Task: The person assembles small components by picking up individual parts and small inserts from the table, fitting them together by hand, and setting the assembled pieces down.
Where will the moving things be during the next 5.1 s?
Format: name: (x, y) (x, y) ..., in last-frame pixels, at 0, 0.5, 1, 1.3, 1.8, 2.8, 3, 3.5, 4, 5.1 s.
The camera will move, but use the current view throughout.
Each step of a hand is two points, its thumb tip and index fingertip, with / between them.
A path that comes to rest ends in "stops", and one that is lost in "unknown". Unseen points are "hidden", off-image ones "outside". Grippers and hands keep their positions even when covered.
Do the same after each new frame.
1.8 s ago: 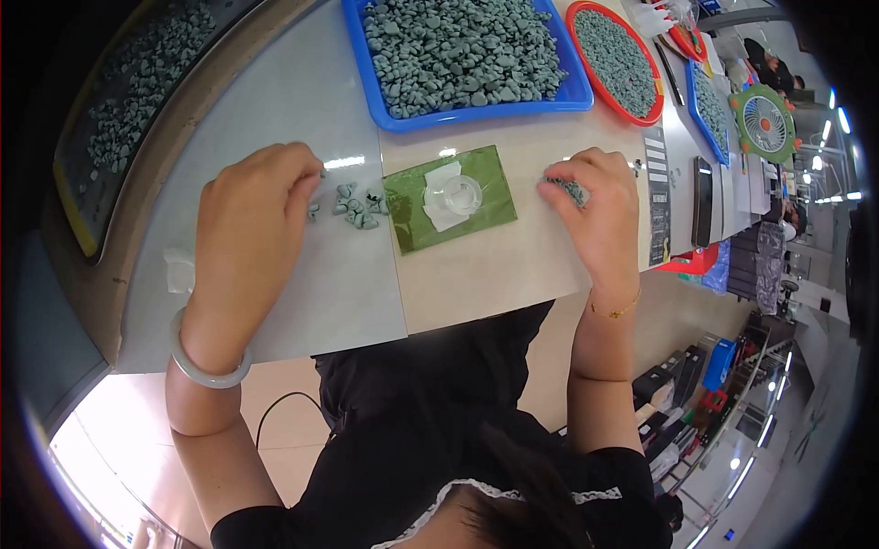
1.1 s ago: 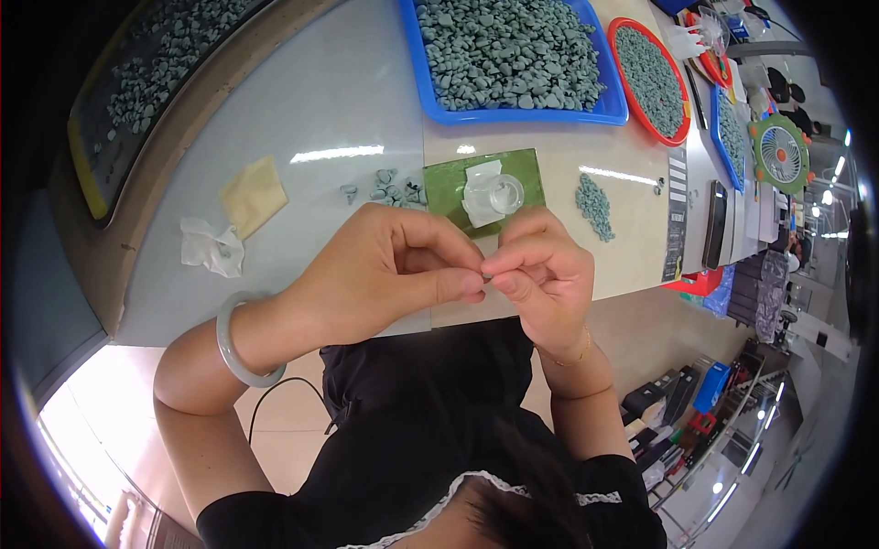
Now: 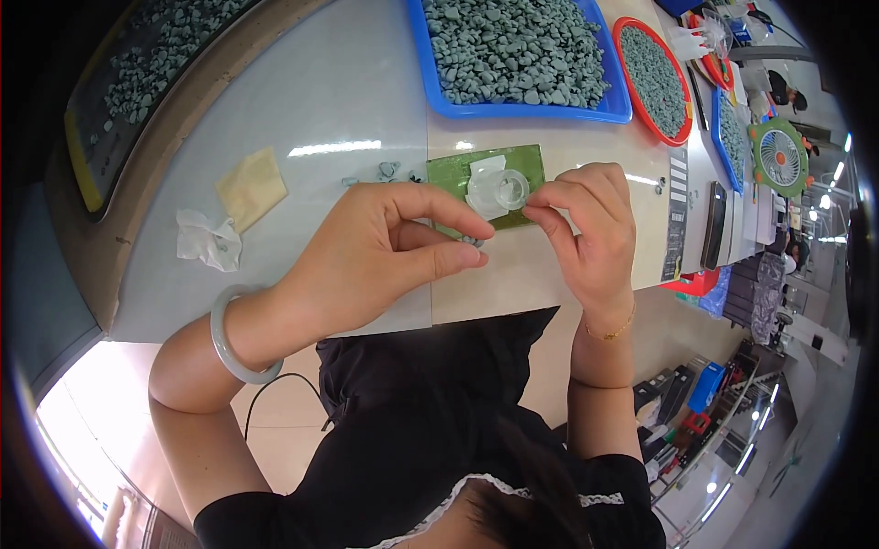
small grey-green plastic part: (472, 242) (470, 244) (474, 247) (475, 259) (557, 92) hidden hidden hidden hidden hidden
tiny grey-green insert: (523, 207) (525, 207) (483, 252) (482, 265) hidden hidden hidden hidden hidden hidden
small grey-green plastic part: (350, 181) (350, 181) (350, 181) (350, 181) (350, 181) (350, 181) (338, 194) (477, 271) (473, 270) hidden
tiny grey-green insert: hidden hidden hidden hidden hidden hidden hidden (585, 248) (506, 263) (484, 288)
left hand: (465, 259)/(476, 234) (469, 270)/(473, 229) (469, 269)/(471, 230) (470, 281)/(471, 246) (405, 168)/(414, 110) (336, 195)/(336, 173) (324, 200)/(330, 179) (470, 275)/(492, 256) (467, 284)/(478, 270) (468, 291)/(463, 284)
right hand: (536, 207)/(543, 198) (528, 217)/(539, 206) (479, 258)/(491, 248) (487, 276)/(487, 270) (553, 114)/(558, 83) (601, 180)/(605, 171) (597, 179)/(600, 170) (604, 241)/(587, 235) (512, 269)/(515, 259) (475, 292)/(495, 279)

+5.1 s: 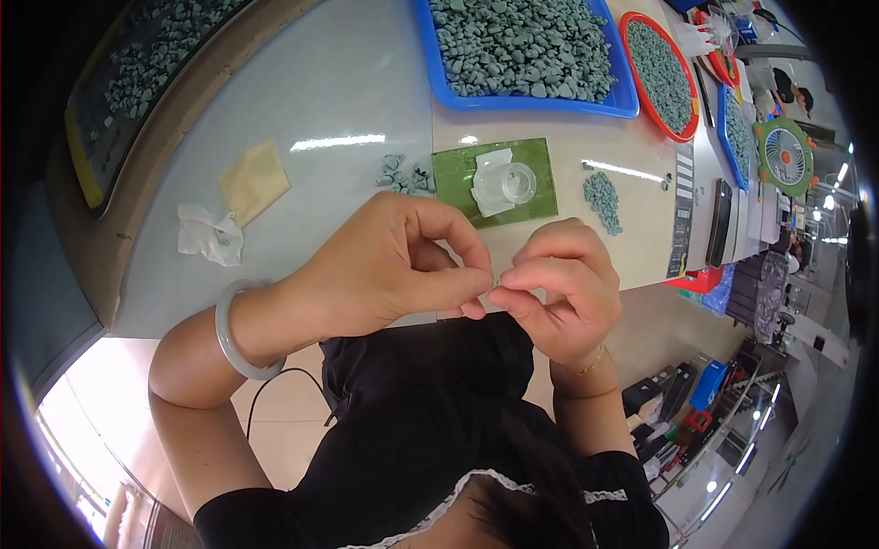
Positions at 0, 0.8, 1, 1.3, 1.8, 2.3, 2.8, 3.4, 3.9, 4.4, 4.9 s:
small grey-green plastic part: hidden (471, 227) (466, 223) (468, 223) (472, 223) (479, 221) (486, 227) (491, 231) (486, 245) (586, 90) hidden
tiny grey-green insert: (494, 287) hidden hidden hidden hidden (514, 227) (523, 236) (501, 237) hidden hidden hidden
left hand: (479, 290)/(473, 283) (472, 252)/(485, 218) (469, 243)/(481, 210) (465, 244)/(475, 214) (472, 251)/(480, 204) (477, 251)/(487, 206) (479, 250)/(487, 210) (487, 252)/(489, 214) (482, 263)/(486, 231) (413, 155)/(417, 136) (396, 175)/(416, 161)
right hand: (485, 291)/(507, 278) (541, 204)/(549, 194) (538, 204)/(542, 189) (535, 202)/(543, 189) (541, 202)/(546, 188) (509, 234)/(527, 224) (517, 240)/(537, 233) (500, 241)/(518, 236) (499, 258)/(498, 246) (577, 109)/(581, 78) (620, 168)/(622, 158)

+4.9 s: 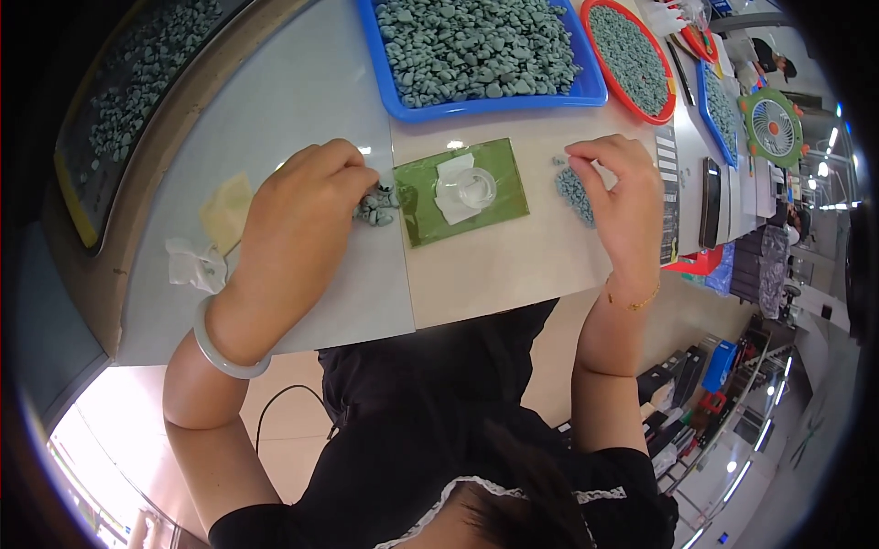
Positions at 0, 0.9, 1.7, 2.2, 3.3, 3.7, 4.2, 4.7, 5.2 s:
small grey-green plastic part: (375, 189) hidden hidden (429, 267) (428, 244) (430, 254) (446, 270) (443, 264) (505, 208)
tiny grey-green insert: hidden hidden (447, 288) (468, 273) (462, 248) hidden hidden hidden hidden
left hand: (348, 194)/(366, 179) (429, 275)/(441, 262) (428, 296)/(428, 291) (429, 289)/(437, 274) (424, 265)/(423, 231) (424, 273)/(424, 236) (433, 286)/(431, 209) (431, 279)/(422, 192) (442, 216)/(438, 152)
right hand: (583, 158)/(584, 147) (559, 194)/(558, 181) (450, 296)/(451, 276) (462, 273)/(471, 262) (466, 247)/(474, 227) (444, 260)/(448, 254) (440, 284)/(447, 249) (443, 281)/(446, 253) (522, 203)/(517, 176)

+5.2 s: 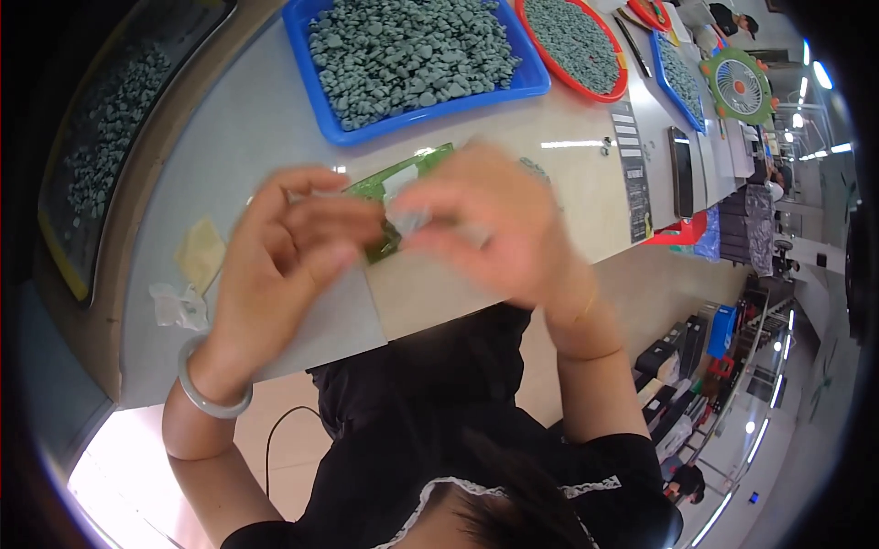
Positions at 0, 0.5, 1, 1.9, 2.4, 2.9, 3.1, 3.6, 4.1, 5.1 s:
small grey-green plastic part: hidden hidden hidden hidden hidden hidden (361, 286) (333, 242) (352, 251) (368, 285)
tiny grey-green insert: hidden hidden hidden (419, 297) (406, 302) (392, 307) (410, 263) (399, 261) (388, 258) hidden
left hand: (348, 238)/(340, 179) (276, 252)/(285, 233) (235, 212)/(240, 198) (375, 306)/(386, 290) (373, 305)/(371, 310) (369, 314)/(372, 311) (362, 300)/(367, 286) (336, 268)/(333, 221) (344, 282)/(346, 236) (355, 315)/(361, 260)
right hand: (427, 213)/(412, 189) (502, 128)/(514, 103) (469, 162)/(473, 153) (416, 299)/(424, 285) (391, 312)/(394, 291) (390, 308)/(391, 294) (411, 262)/(414, 248) (441, 203)/(429, 192) (397, 255)/(394, 242) (388, 289)/(374, 280)

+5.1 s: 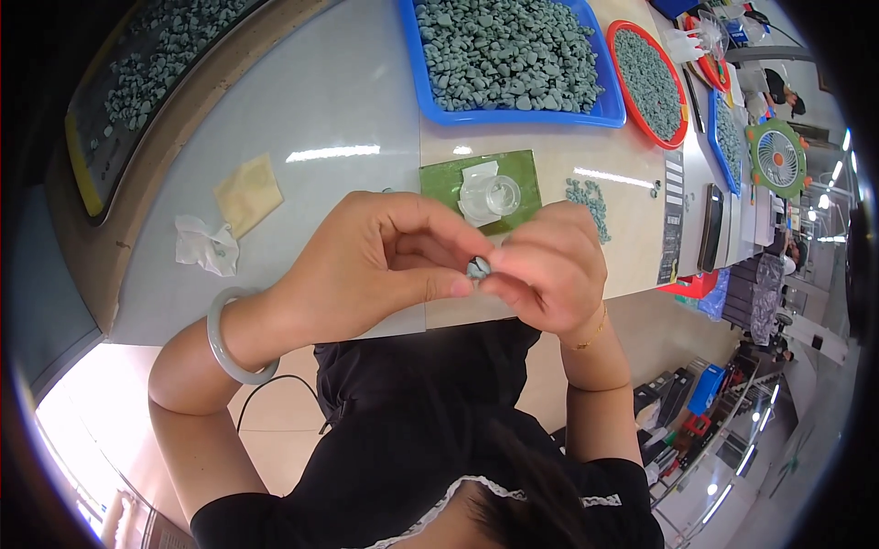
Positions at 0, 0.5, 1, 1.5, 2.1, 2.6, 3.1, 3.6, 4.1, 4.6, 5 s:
small grey-green plastic part: (478, 268) (463, 256) hidden hidden hidden hidden hidden hidden hidden hidden hidden
small grey-green plastic part: hidden hidden hidden hidden hidden hidden (446, 242) (440, 227) (451, 239) (450, 258) (481, 212)
tiny grey-green insert: hidden hidden hidden hidden (465, 270) (491, 235) (511, 209) (490, 223) (463, 241) hidden hidden
left hand: (466, 291)/(480, 245) (445, 269)/(453, 185) (363, 184)/(368, 176) (384, 180)/(391, 172) (453, 274)/(466, 256) (458, 288)/(454, 284) (448, 263)/(452, 247) (441, 248)/(447, 208) (443, 260)/(449, 222) (442, 276)/(452, 246) (429, 236)/(440, 187)
right hand: (482, 275)/(489, 264) (468, 271)/(476, 241) (593, 80)/(600, 64) (581, 183)/(585, 175) (459, 278)/(471, 263) (478, 291)/(481, 279) (516, 216)/(526, 208) (516, 210)/(520, 197) (467, 249)/(476, 237) (469, 277)/(463, 262) (478, 218)/(492, 184)

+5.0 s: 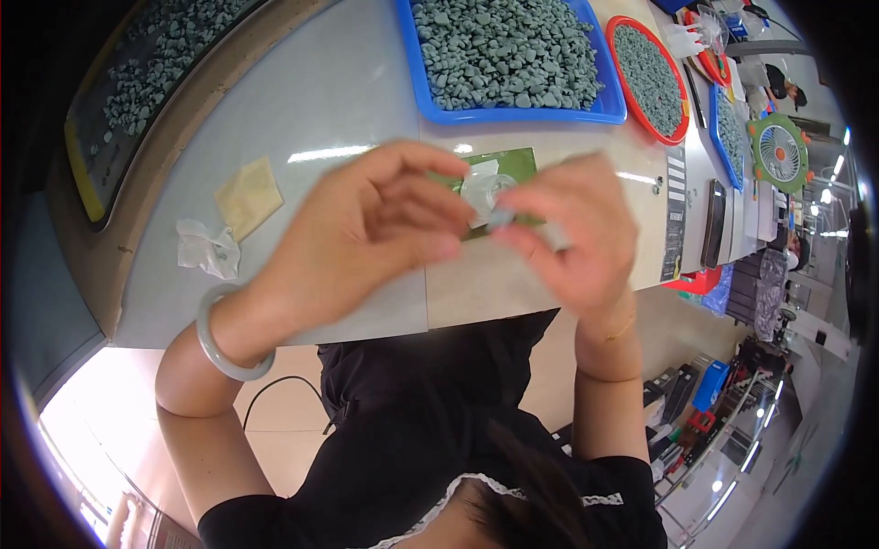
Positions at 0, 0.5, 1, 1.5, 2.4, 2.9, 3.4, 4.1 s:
small grey-green plastic part: hidden hidden (432, 212) (442, 225) (459, 246) (464, 237) (466, 245) (467, 254)
tiny grey-green insert: hidden hidden hidden hidden (524, 209) (519, 206) (473, 253) hidden
left hand: (450, 242)/(460, 192) (371, 215)/(381, 200) (422, 217)/(437, 208) (465, 269)/(472, 267) (459, 271)/(469, 229) (462, 264)/(463, 224) (466, 268)/(465, 228) (462, 285)/(471, 199)
right hand: (497, 223)/(512, 189) (609, 149)/(611, 136) (572, 192)/(579, 187) (472, 280)/(488, 267) (536, 210)/(540, 202) (530, 215)/(534, 206) (484, 259)/(488, 245) (482, 251)/(487, 230)

